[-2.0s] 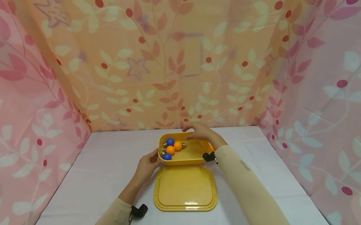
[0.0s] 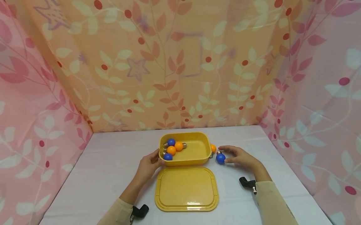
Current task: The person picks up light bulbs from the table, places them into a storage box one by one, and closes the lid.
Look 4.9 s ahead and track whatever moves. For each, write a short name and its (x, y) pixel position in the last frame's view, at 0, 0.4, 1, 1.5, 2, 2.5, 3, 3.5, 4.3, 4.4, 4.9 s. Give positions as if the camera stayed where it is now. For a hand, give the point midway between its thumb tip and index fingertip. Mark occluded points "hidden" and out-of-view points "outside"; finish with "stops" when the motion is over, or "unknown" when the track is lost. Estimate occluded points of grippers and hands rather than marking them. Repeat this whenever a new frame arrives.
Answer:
blue light bulb: (221, 158) (220, 158) (219, 151) (206, 145) (193, 145) (184, 151) (181, 156) (185, 156) stops
right hand: (221, 155) (220, 157) (219, 151) (205, 144) (192, 144) (183, 151) (181, 153) (196, 143) (214, 148) (214, 149) (211, 152)

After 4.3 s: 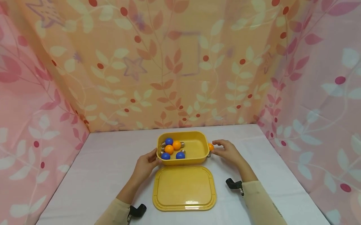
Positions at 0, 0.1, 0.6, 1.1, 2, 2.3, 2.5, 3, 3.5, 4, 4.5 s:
orange light bulb: (211, 148) (211, 148) (211, 148) (212, 148) (214, 139) (210, 138) (206, 138) (197, 136) (193, 139) (192, 141) (191, 143)
right hand: (212, 147) (212, 148) (209, 151) (209, 152) (213, 140) (209, 140) (206, 140) (196, 138) (192, 140) (191, 142) (191, 146)

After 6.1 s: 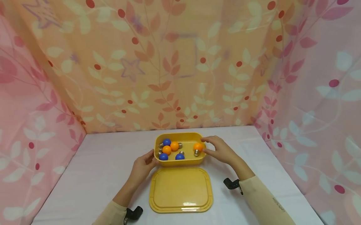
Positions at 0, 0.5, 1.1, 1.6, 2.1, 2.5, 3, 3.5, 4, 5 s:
yellow plastic box lid: (181, 190) (181, 190) (181, 190) (181, 190) (181, 190) (181, 190) (181, 187) (181, 181) (181, 177) (179, 163)
left hand: (155, 155) (150, 159) (154, 178) (153, 184) (152, 187) (152, 187) (151, 184) (151, 178) (150, 176) (148, 164)
right hand: (202, 146) (206, 154) (209, 172) (209, 182) (207, 185) (208, 185) (209, 183) (210, 177) (210, 172) (208, 161)

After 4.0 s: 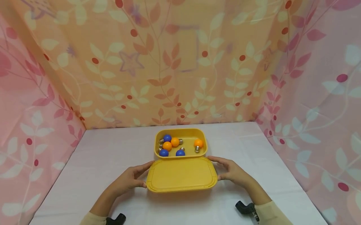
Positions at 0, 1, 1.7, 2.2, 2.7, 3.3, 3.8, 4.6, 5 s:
yellow plastic box lid: (182, 174) (180, 160) (182, 144) (185, 142) (183, 143) stops
left hand: (151, 173) (148, 161) (151, 154) (153, 151) (150, 153) (150, 152) (152, 148) stops
right hand: (211, 169) (209, 158) (212, 150) (216, 146) (215, 151) (213, 149) (210, 146) (206, 144) (206, 146)

